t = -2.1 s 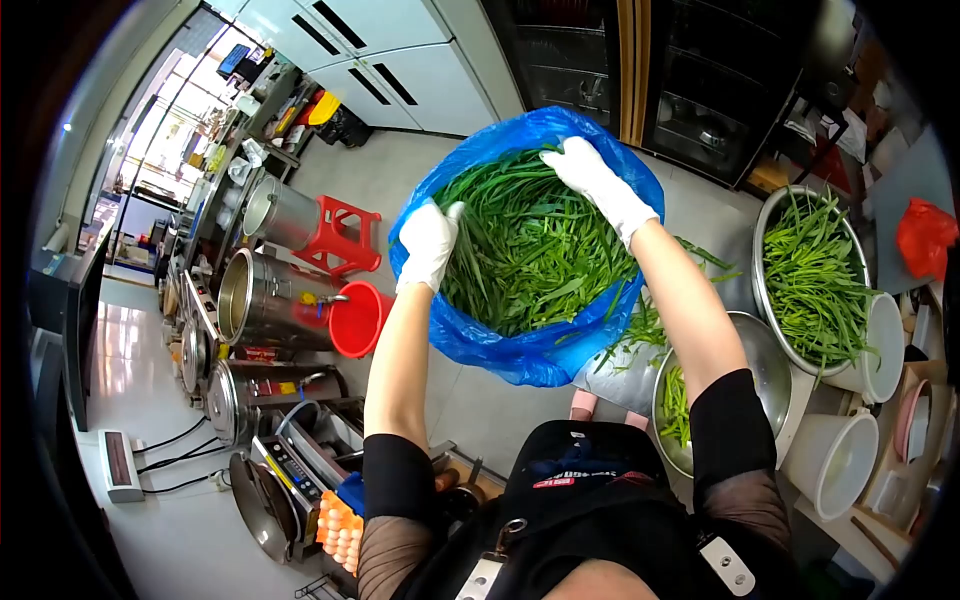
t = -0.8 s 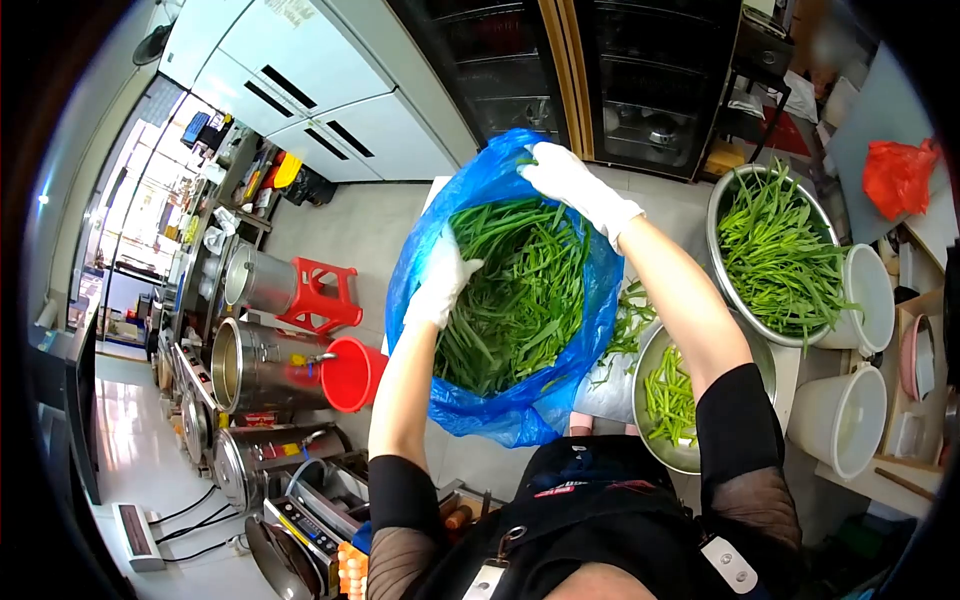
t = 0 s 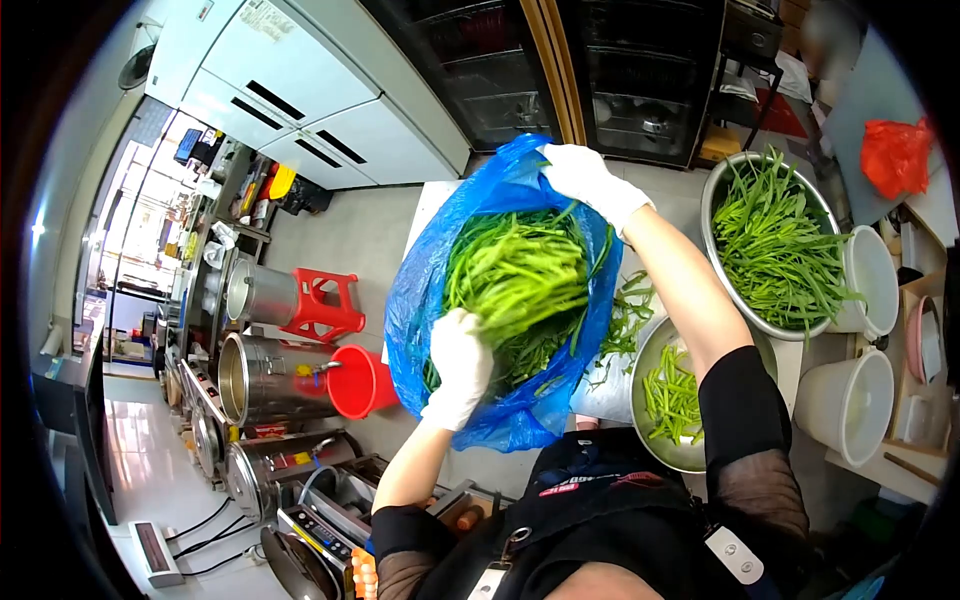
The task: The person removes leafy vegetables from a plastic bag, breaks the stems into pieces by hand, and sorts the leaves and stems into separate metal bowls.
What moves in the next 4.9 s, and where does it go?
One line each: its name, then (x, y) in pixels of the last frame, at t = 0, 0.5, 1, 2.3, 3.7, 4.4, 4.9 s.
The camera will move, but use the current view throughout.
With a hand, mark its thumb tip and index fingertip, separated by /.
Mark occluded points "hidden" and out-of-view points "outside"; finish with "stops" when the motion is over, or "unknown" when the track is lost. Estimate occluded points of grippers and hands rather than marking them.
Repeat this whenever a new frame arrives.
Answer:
blue plastic bag: (502, 292) (509, 313) stops
large bunch of water spinach: (518, 277) (527, 314) (518, 316) stops
water spinach stalk: hidden hidden (466, 270) (515, 374) (513, 335) (526, 284) (537, 325)
left hand: (477, 337)/(476, 316) (485, 315)/(475, 310) (446, 327)/(445, 320) (487, 354)/(509, 353) (406, 288)/(418, 281) (423, 282)/(439, 270) (465, 339)/(469, 326)
right hand: (545, 168)/(540, 153) (614, 232)/(592, 201) (658, 341)/(643, 341) (555, 420)/(551, 407) (590, 354)/(575, 338) (597, 319)/(590, 307) (626, 336)/(618, 331)

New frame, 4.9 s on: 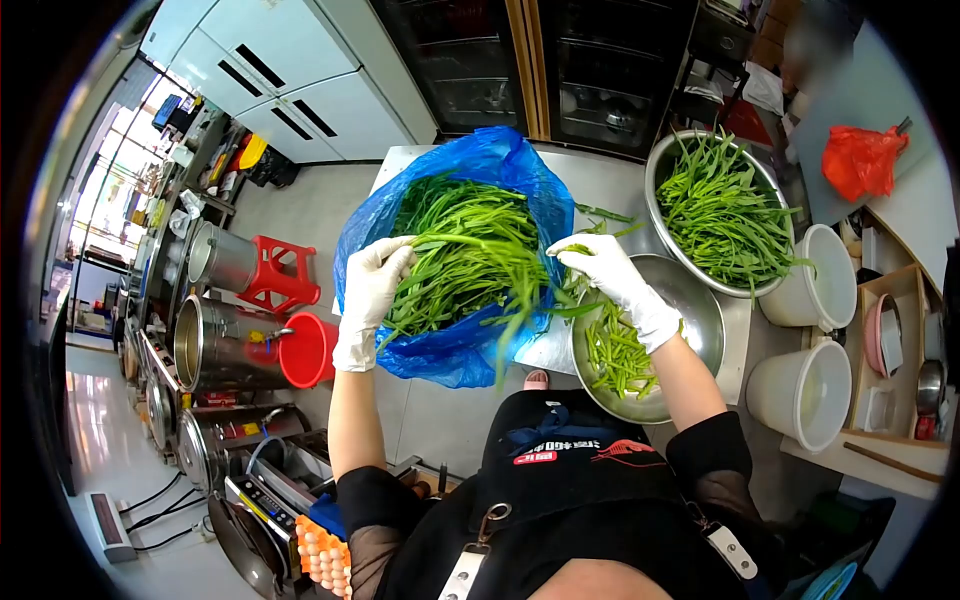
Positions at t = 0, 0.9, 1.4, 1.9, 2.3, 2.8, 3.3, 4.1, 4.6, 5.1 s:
water spinach stalk: (477, 243) (481, 257) (508, 269) (492, 286) (570, 291) hidden hidden hidden hidden hidden
handful of plucked green leaves: (578, 297) (538, 320) (570, 296) (571, 282) (605, 342) (740, 327) (689, 330) (611, 335) (603, 339) (557, 368)
water spinach stalk: hidden hidden hidden hidden hidden hidden (406, 213) (351, 265) (415, 290) (407, 290)
left hand: (409, 251)/(414, 241) (432, 272)/(436, 261) (476, 283)/(477, 269) (488, 285)/(491, 300) (564, 291)/(563, 314) (509, 192)/(511, 191) (420, 147)/(421, 144) (232, 268)/(236, 250) (313, 251)/(323, 250) (314, 253)/(321, 255)
right hand: (562, 258)/(555, 256) (536, 271)/(528, 256) (576, 234)/(565, 234) (517, 295)/(500, 278) (583, 299)/(575, 284) (770, 272)/(760, 267) (681, 262)/(669, 269) (575, 258)/(572, 258) (567, 269)/(564, 269) (504, 305)/(499, 296)

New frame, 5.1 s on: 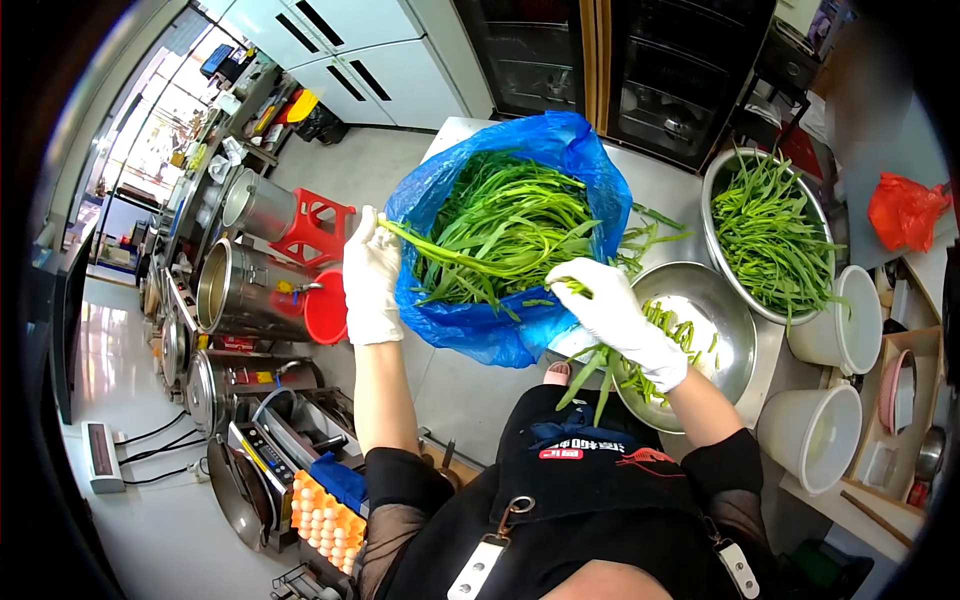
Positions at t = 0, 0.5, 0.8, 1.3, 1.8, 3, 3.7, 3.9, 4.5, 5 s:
handful of plucked green leaves: (600, 360) (566, 360) (572, 349) (608, 327) (602, 323) (781, 350) (726, 345) (706, 339) (653, 329) (618, 309)
water spinach stalk: (458, 258) (477, 264) (487, 252) (524, 246) (526, 267) hidden hidden hidden hidden hidden
water spinach stalk: hidden hidden hidden hidden hidden hidden (528, 176) (502, 171) (524, 156) (555, 221)
left hand: (366, 207)/(373, 210) (397, 213)/(401, 216) (408, 212)/(414, 211) (468, 255)/(470, 255) (497, 277)/(495, 269) (555, 252)/(550, 244) (491, 188)/(490, 184) (461, 188)/(458, 177) (478, 198)/(474, 188) (509, 254)/(509, 244)
right hand: (557, 288)/(553, 278) (524, 284)/(519, 276) (528, 283)/(527, 271) (580, 254)/(579, 243) (566, 251)/(562, 237) (849, 306)/(840, 299) (769, 277)/(760, 275) (739, 264)/(728, 263) (638, 257)/(634, 256) (593, 208)/(590, 214)

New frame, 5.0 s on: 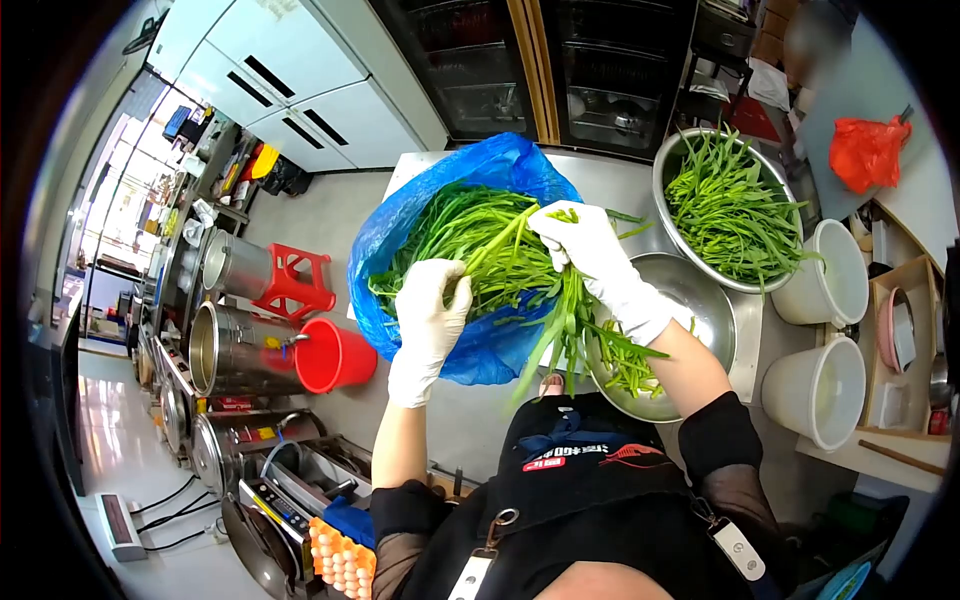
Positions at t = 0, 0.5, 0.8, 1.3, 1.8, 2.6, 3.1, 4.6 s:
handful of plucked green leaves: (574, 312) (584, 323) (587, 318) (613, 302) (568, 313) (602, 301) (562, 310) (559, 318)
water spinach stalk: (499, 240) (517, 255) (519, 263) (490, 229) (492, 244) (518, 240) (502, 241) hidden
left hand: (464, 279)/(460, 270) (485, 293)/(484, 282) (479, 292)/(480, 281) (454, 270)/(451, 263) (457, 281)/(454, 273) (487, 277)/(482, 268) (501, 256)/(494, 240) (220, 265)/(221, 241)
right hand: (533, 221)/(532, 227) (549, 236)/(546, 241) (553, 245)/(553, 246) (566, 222)/(568, 224) (520, 240)/(524, 242) (561, 227)/(556, 232) (513, 243)/(513, 248) (501, 268)/(499, 259)

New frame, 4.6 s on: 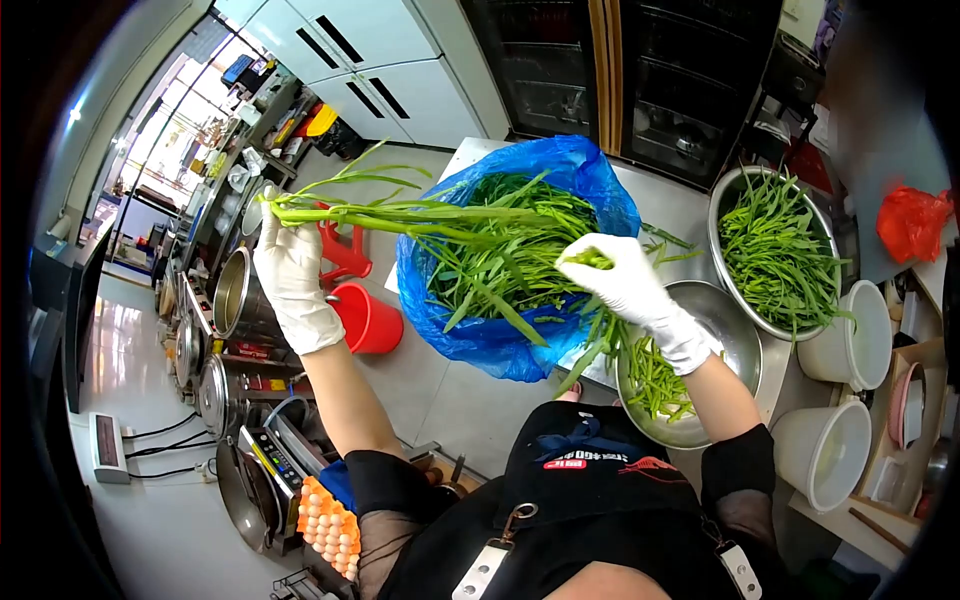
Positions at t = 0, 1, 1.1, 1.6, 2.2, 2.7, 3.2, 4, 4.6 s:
handful of plucked green leaves: (607, 327) (620, 328) (622, 328) (637, 319) (607, 297) (602, 299) (617, 218) (597, 321) (669, 242)
water spinach stalk: (420, 219) (482, 228) (494, 228) (488, 247) (508, 248) (531, 248) (529, 261) (535, 284) (567, 276)
left hand: (274, 213)/(278, 189) (381, 213)/(379, 189) (404, 235)/(402, 207) (402, 246)/(406, 226) (455, 259)/(462, 241) (482, 265)/(480, 252) (505, 263)/(507, 281) (521, 276)/(506, 305) (557, 275)/(556, 298)
right hand: (562, 268)/(560, 260) (570, 266)/(571, 263) (584, 264)/(582, 267) (627, 255)/(630, 265) (548, 265)/(549, 251) (585, 240)/(580, 242) (549, 243)/(548, 233) (553, 255)/(553, 247) (585, 285)/(577, 268)

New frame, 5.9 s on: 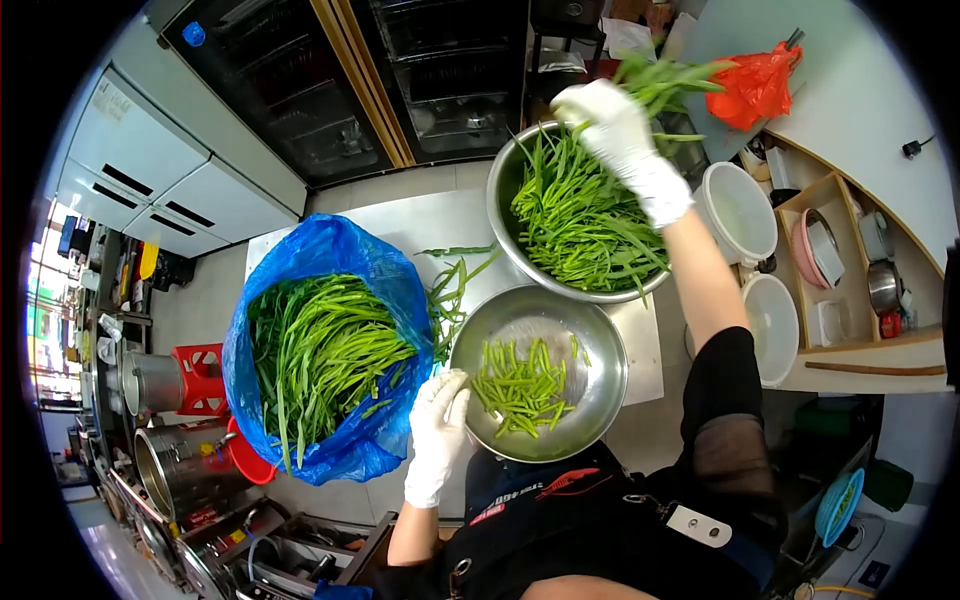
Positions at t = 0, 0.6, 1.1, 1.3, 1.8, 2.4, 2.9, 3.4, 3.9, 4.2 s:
handful of plucked green leaves: (657, 87) (569, 142) (560, 173) stops
water spinach stalk: hidden hidden hidden hidden hidden (284, 398) (178, 404) (306, 373) (322, 410) (318, 422)
left hand: (463, 392)/(463, 377) (436, 411)/(432, 399) (266, 416)/(259, 408) (278, 363)/(276, 353) (292, 336)/(293, 326) (275, 360)/(277, 352) (136, 405)/(138, 379) (288, 393)/(285, 384) (336, 423)/(331, 409) (259, 455)/(243, 438)
right hand: (563, 112)/(562, 104) (530, 196)/(528, 150) (520, 147)/(512, 120) (478, 202)/(468, 192) (432, 369)/(425, 362) (430, 389)/(426, 385) (425, 387)/(420, 383) (447, 323)/(423, 292) (350, 412)/(331, 400) (358, 407)/(334, 401)

